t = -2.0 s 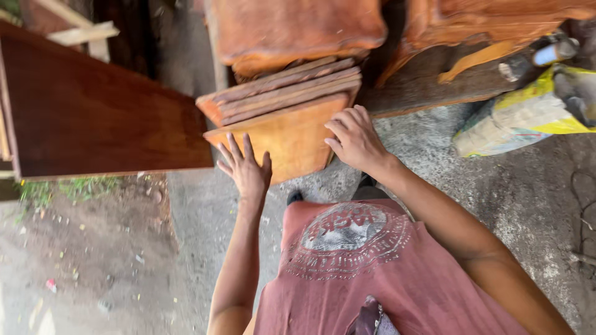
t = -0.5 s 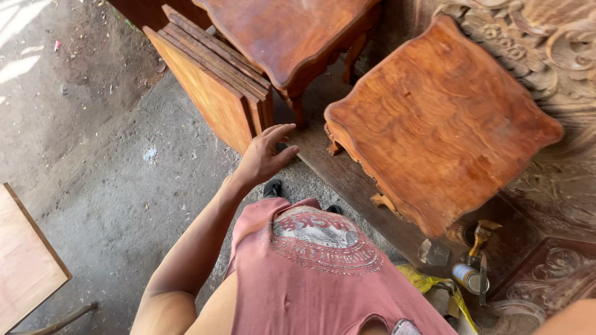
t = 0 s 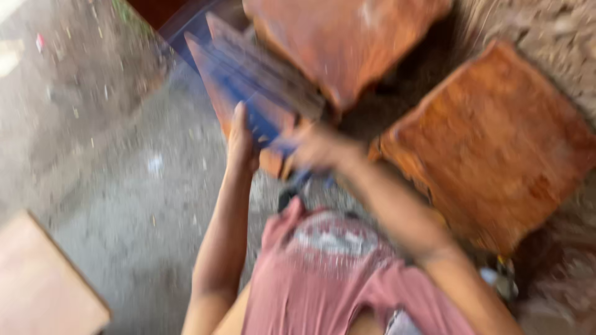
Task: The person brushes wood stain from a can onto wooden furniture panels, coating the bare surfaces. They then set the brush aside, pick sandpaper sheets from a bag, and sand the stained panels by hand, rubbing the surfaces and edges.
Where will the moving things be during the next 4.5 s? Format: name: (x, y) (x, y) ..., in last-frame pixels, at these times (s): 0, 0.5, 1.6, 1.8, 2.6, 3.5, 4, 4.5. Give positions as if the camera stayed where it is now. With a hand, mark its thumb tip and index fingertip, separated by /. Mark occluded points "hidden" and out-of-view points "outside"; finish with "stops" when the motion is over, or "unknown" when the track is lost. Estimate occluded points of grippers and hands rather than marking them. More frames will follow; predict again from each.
blue cloth: (244, 98) hidden hidden hidden (492, 186) (363, 92) (421, 95) hidden
carved orange wooden side table: (489, 149) (489, 149) (489, 149) (489, 149) (509, 132) (513, 136) stops
carved reddish wooden side table: (345, 37) (345, 37) (345, 37) (345, 37) (345, 37) (344, 15) (359, 30) (362, 46)
left hand: (237, 113)/(242, 111) (146, 25)/(133, 4) (337, 119)/(345, 106) (355, 131)/(358, 118) (432, 107)/(406, 113) (325, 75)/(317, 77) (338, 96)/(329, 95) (275, 108)/(267, 104)
right hand: (305, 146)/(292, 120) (323, 154)/(322, 120) unknown

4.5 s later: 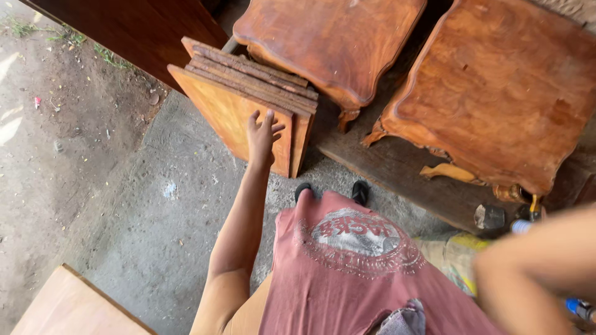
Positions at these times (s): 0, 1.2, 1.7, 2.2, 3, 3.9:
orange-stained wooden panel: (231, 116) (231, 116) (231, 116) (231, 116) (236, 135) (258, 130)
blue cloth: hidden (582, 157) outside hidden hidden hidden
left hand: (269, 110)/(260, 108) (495, 171)/(501, 159) (365, 138)/(364, 145) (301, 164)/(296, 157) (232, 189)/(237, 185) (239, 197)/(253, 183)
right hand: (494, 102)/(503, 83) outside outside (442, 75)/(452, 53) (263, 136)/(271, 106) (277, 159)/(280, 147)

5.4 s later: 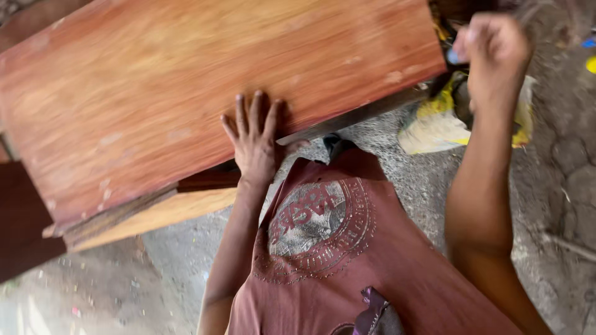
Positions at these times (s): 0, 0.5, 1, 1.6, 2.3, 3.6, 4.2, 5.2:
yellow sack of sandpaper scraps: (456, 116) (456, 116) (456, 116) (456, 116) (481, 117) (482, 119) (482, 125) (478, 123)
left hand: (302, 138)/(271, 99) (295, 137)/(259, 102) (282, 147)/(240, 120) (360, 186)/(350, 166) (431, 141)/(425, 146) (454, 125)/(452, 121) (426, 143)/(418, 134) (440, 153)/(440, 146)
right hand: (473, 31)/(473, 32) (417, 122)/(425, 119) (391, 93)/(423, 58) (447, 117)/(470, 105) (478, 130)/(476, 114) (510, 114)/(510, 121) (432, 133)/(431, 127) (430, 119)/(429, 113)

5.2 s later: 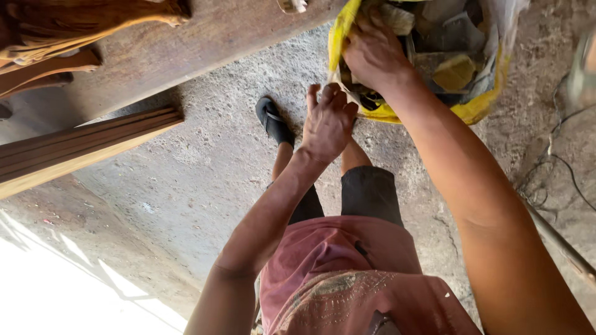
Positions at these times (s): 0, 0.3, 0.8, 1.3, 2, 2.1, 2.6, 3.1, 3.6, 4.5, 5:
yellow sack of sandpaper scraps: (424, 56) (423, 48) (425, 51) (419, 54) (419, 54) (419, 54) (419, 54) (419, 54) (419, 54) (418, 59) (440, 67)
dark gray sandpaper piece: hidden hidden hidden (412, 92) (391, 99) (388, 106) (386, 98) (384, 104) (338, 135) (333, 117) hidden
left hand: (348, 112)/(351, 99) (338, 108)/(343, 106) (337, 123)/(340, 122) (374, 120)/(369, 88) (374, 105)/(380, 92) (376, 113)/(383, 91) (379, 100)/(367, 107) (362, 105)/(363, 97) (337, 131)/(340, 110) (335, 125)/(331, 124) (350, 124)/(349, 121)
right hand: (343, 44)/(345, 29) (413, 62)/(411, 58) (331, 37)/(333, 32) (412, 101)/(411, 97) (396, 104)/(409, 97) (395, 106)/(409, 99) (395, 96)/(404, 97) (403, 96)/(403, 104) (358, 83)/(354, 51) (356, 50)/(358, 26) (418, 109)/(424, 110)

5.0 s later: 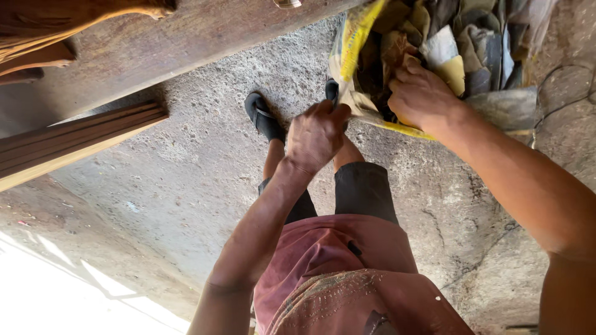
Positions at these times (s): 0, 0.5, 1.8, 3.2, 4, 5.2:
yellow sack of sandpaper scraps: (436, 63) (421, 67) (398, 59) (416, 57) (411, 42) (431, 43)
left hand: (344, 121)/(342, 118) (325, 121)/(322, 121) (329, 110)/(323, 111) (322, 123)/(327, 119) (340, 142)/(341, 136) (335, 119)/(340, 113)
right hand: (410, 105)/(416, 105) (343, 66)/(357, 31) (418, 10)/(419, 24) (402, 60)/(385, 27) (327, 52)/(321, 35) (477, 70)/(486, 56)

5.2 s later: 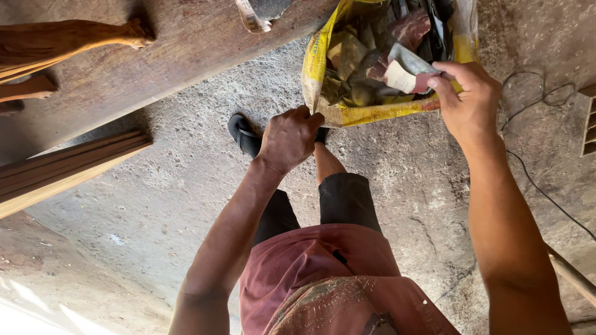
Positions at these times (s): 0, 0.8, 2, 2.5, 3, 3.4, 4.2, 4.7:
dark gray sandpaper piece: hidden (315, 131) (337, 58) (349, 78) (259, 144) (155, 211) (146, 141) (106, 199)
worn gray sandpaper piece: hidden (371, 45) (391, 61) (435, 9) (375, 113) (162, 210) hidden hidden
folded gray sandpaper piece: (268, 7) (268, 7) (268, 7) (268, 7) (268, 7) (268, 7) outside hidden
left hand: (311, 130)/(316, 124) (312, 125)/(321, 104) (347, 71)/(333, 71) (360, 86)/(343, 91) (235, 141)/(237, 123) (104, 233)/(125, 206) (143, 166)/(141, 152) (91, 203)/(79, 169)
right hand: (432, 79)/(437, 66) (367, 52)/(375, 46) (392, 58)/(402, 51) (442, 32)/(442, 36) (364, 150)/(366, 138) (185, 214)/(200, 208) outside (313, 28)/outside

